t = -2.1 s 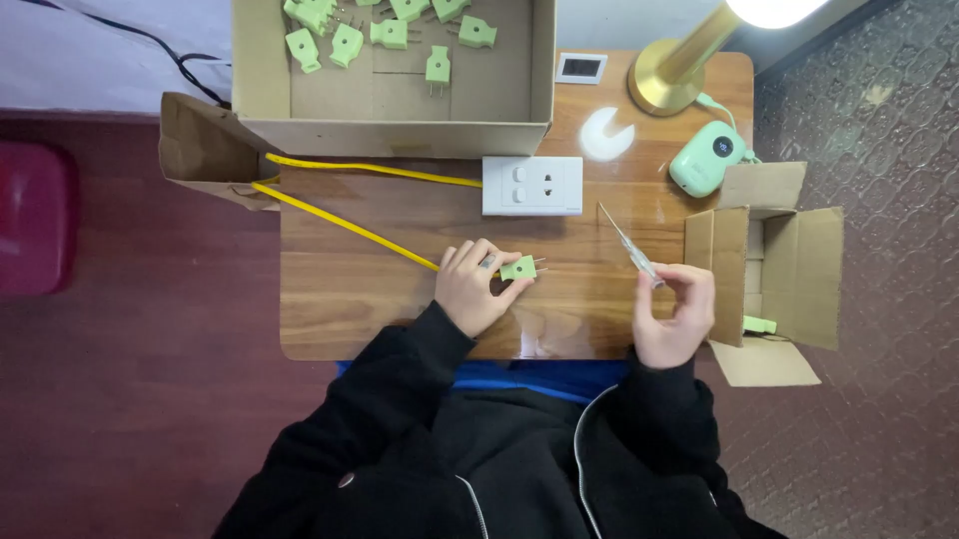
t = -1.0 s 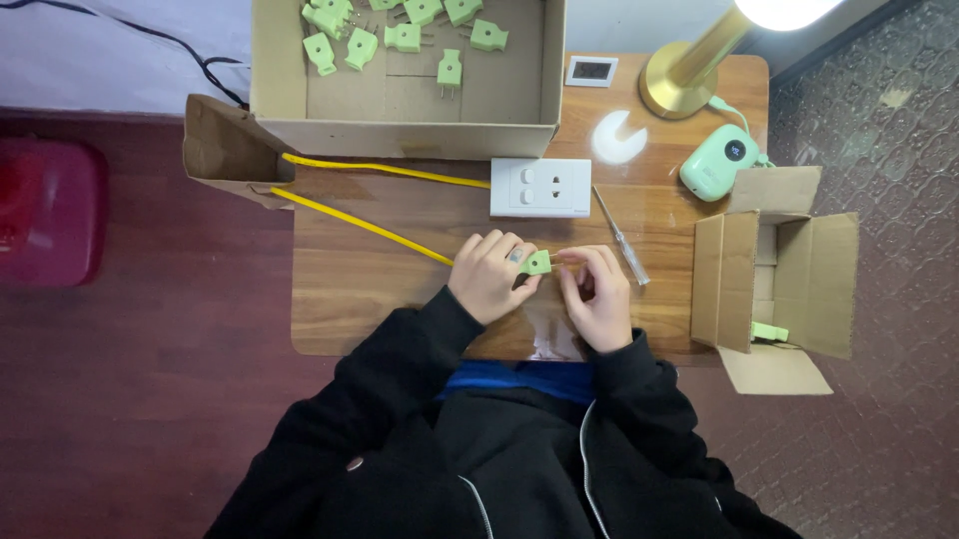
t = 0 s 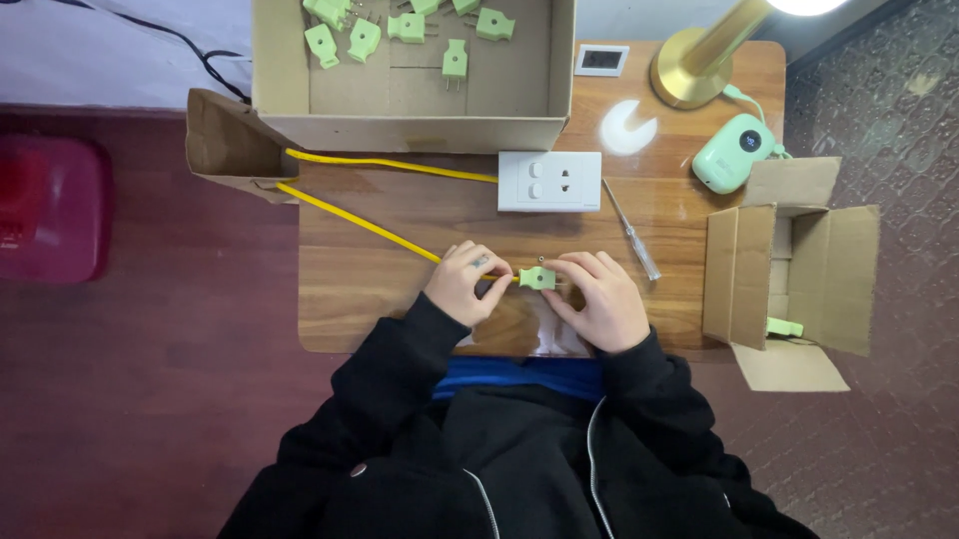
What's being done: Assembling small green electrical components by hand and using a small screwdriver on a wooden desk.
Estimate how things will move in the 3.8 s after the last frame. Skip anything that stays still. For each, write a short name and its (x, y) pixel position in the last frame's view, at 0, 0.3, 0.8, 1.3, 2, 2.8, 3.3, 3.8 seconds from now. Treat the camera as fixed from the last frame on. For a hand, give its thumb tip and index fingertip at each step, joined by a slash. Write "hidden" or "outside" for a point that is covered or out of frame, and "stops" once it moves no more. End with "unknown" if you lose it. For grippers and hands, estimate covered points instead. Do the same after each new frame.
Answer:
green plug cover: (538, 277) (537, 280) (560, 250) (558, 250) (580, 240) stops
metal plug prong: hidden hidden (560, 274) (560, 274) (560, 274) (559, 271) (578, 258) (572, 263)
right hand: (546, 291)/(547, 266) (546, 295)/(544, 268) (571, 264)/(566, 243) (568, 260)/(560, 248) (587, 253)/(583, 243) (565, 274)/(564, 275) (589, 264)/(590, 267) (567, 287)/(566, 286)

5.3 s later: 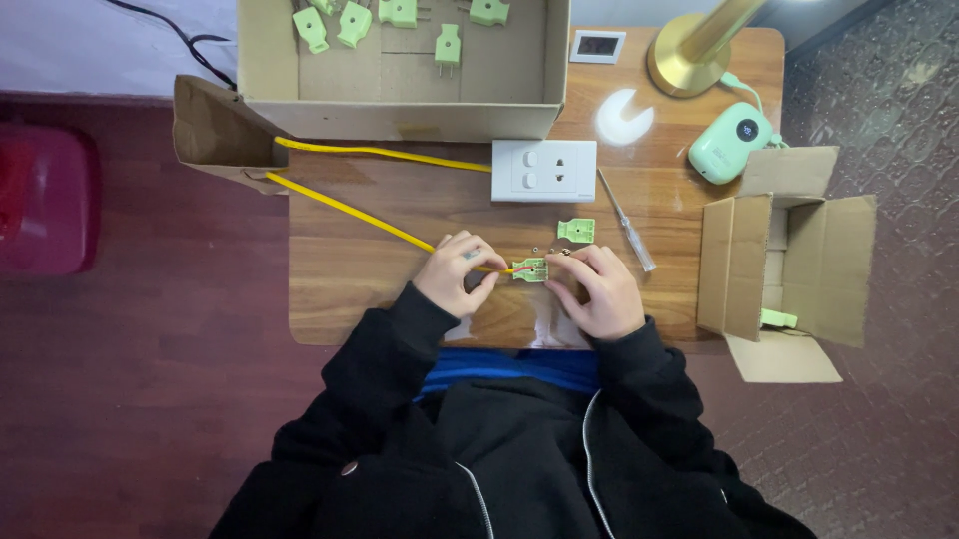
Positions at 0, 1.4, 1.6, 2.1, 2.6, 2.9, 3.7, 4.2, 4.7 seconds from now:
yellow cable: (372, 220) (400, 204) stops
metal plug prong: (565, 253) (565, 253) (565, 253) (565, 253) (565, 253) (565, 253) (565, 252) (548, 262) (547, 263)
metal plug prong: hidden (559, 258) (564, 257) (561, 259) (546, 275) stops
left hand: (497, 277)/(500, 270) (512, 253)/(513, 248) (519, 281)/(514, 265) (527, 284)/(525, 257) stops
right hand: (552, 280)/(550, 259) (557, 273)/(562, 261) (567, 263)/(571, 264) (569, 259)/(571, 261) (548, 271)/(550, 274) (558, 269)/(556, 267) (573, 255)/(572, 257) (552, 265)/(553, 265) (550, 264)/(551, 264)

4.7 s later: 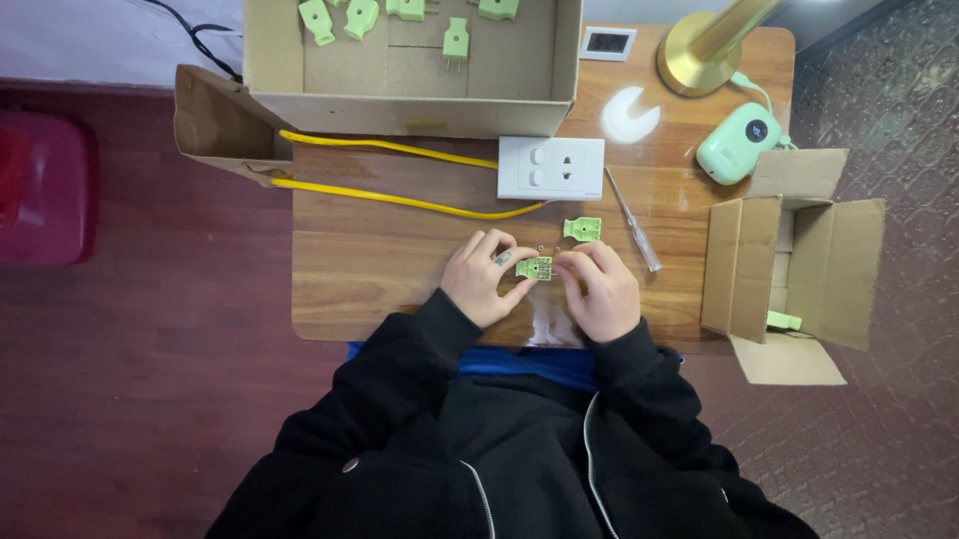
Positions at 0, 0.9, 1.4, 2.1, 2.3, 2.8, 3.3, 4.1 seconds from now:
green plug cover: (583, 229) (581, 230) (581, 240) (581, 241) (577, 250) (536, 267) (535, 269) (536, 277)
left hand: (532, 282)/(532, 257) (534, 284)/(535, 252) (532, 282)/(530, 257) (531, 282)/(531, 256) (529, 282)/(532, 253) (526, 284)/(533, 253) (533, 286)/(534, 255) (533, 286)/(528, 277)
right hand: (557, 263)/(558, 263) (588, 241)/(585, 225) (596, 243)/(593, 238) (581, 256)/(591, 233) (580, 265)/(586, 241) (548, 280)/(543, 257) (548, 279)/(542, 259) (548, 288)/(551, 268)

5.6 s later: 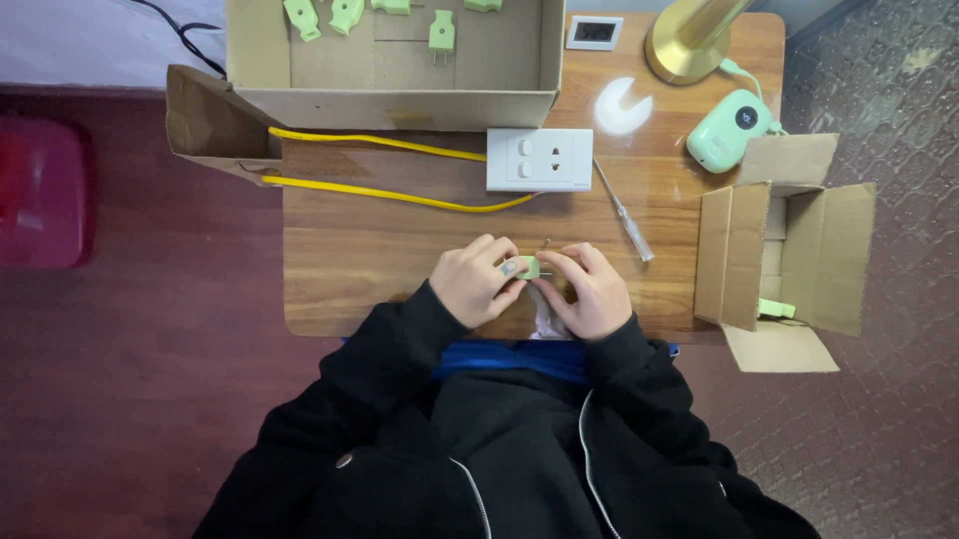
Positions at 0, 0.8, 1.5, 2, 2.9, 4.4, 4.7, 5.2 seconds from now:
clear-handled screwdriver: (622, 211) (622, 211) (622, 211) (622, 211) (622, 211) (658, 230) (606, 256) (575, 260)
green plug base: (524, 269) (524, 257) (524, 227) (524, 228) (524, 232) (518, 226) stops
green plug cover: (526, 266) (524, 254) (524, 225) (524, 226) (524, 229) (518, 225) stops
metal plug prong: hidden (545, 249) (530, 202) (527, 203) hidden (521, 200) hidden hidden
metal plug prong: (547, 274) (545, 259) (541, 205) (538, 204) hidden (533, 204) hidden hidden
left hand: (522, 280)/(516, 271) (508, 269)/(522, 255) (514, 235)/(522, 218) (516, 237)/(520, 219) (515, 242)/(522, 223) (510, 232)/(515, 221) stops
right hand: (538, 279)/(538, 257) (574, 255)/(569, 239) (557, 246)/(557, 240) (547, 240)/(538, 232) (528, 236)/(530, 240) (660, 238)/(670, 235) (630, 275)/(628, 264) (599, 275)/(589, 266)

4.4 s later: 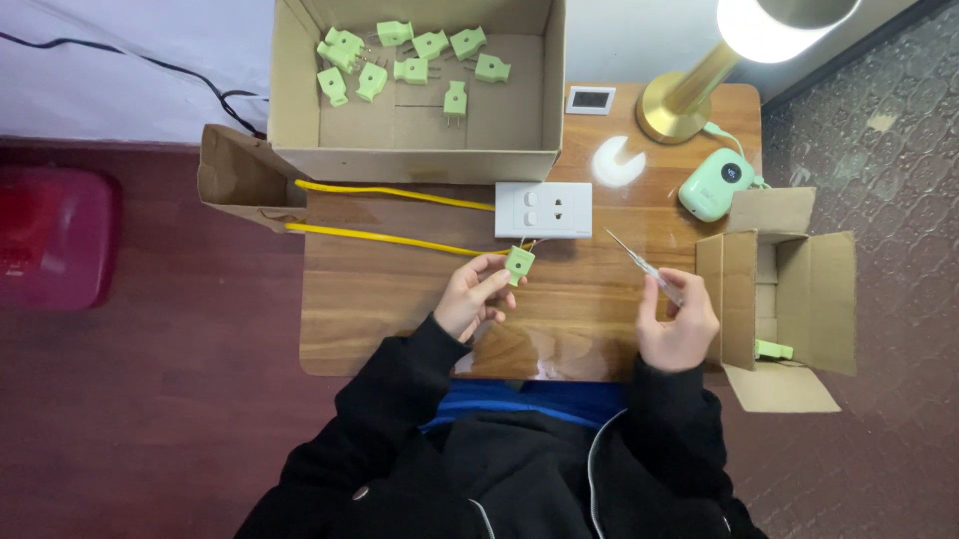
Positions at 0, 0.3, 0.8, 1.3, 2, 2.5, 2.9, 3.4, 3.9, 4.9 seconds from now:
clear-handled screwdriver: (647, 269) (599, 292) (571, 296) stops
right hand: (651, 277)/(659, 274) (623, 310)/(620, 300) (595, 311)/(585, 302) (592, 313)/(584, 301) (589, 312)/(575, 294) (587, 318)/(570, 282) (584, 301)/(575, 278) (582, 302)/(576, 280) (575, 305)/(573, 285) (589, 309)/(595, 301)

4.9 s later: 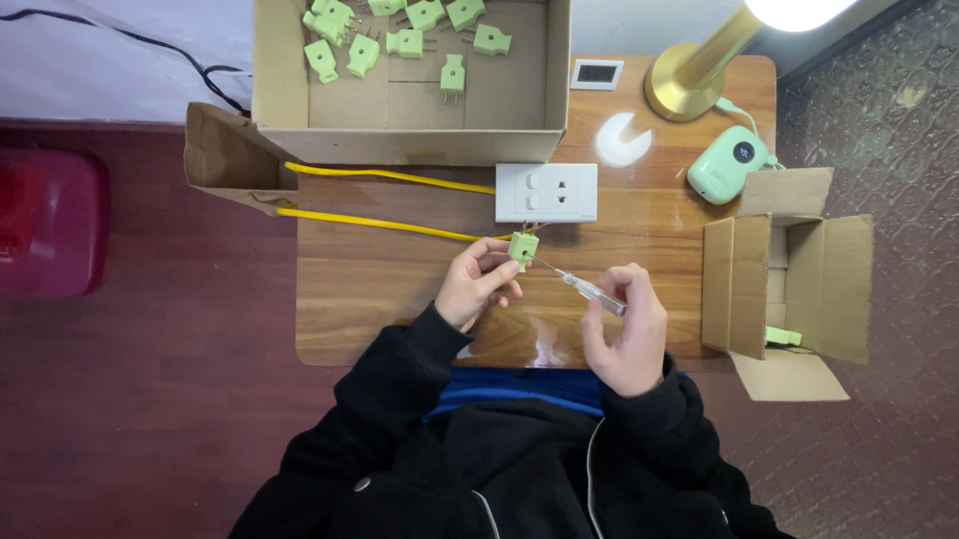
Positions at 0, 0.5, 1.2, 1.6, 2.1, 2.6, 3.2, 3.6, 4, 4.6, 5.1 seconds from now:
clear-handled screwdriver: (578, 284) (575, 285) (577, 285) (575, 287) (573, 291) (573, 292) (573, 287) (571, 283) (578, 280) (654, 252) (628, 245)
right hand: (595, 297)/(602, 289) (584, 290)/(577, 283) (593, 289)/(580, 279) (585, 292)/(578, 290) (588, 310)/(590, 305) (582, 299)/(592, 310) (580, 306)/(581, 293) (577, 296)/(583, 297) (591, 290)/(593, 288) (661, 266)/(676, 265) (629, 264)/(647, 258)

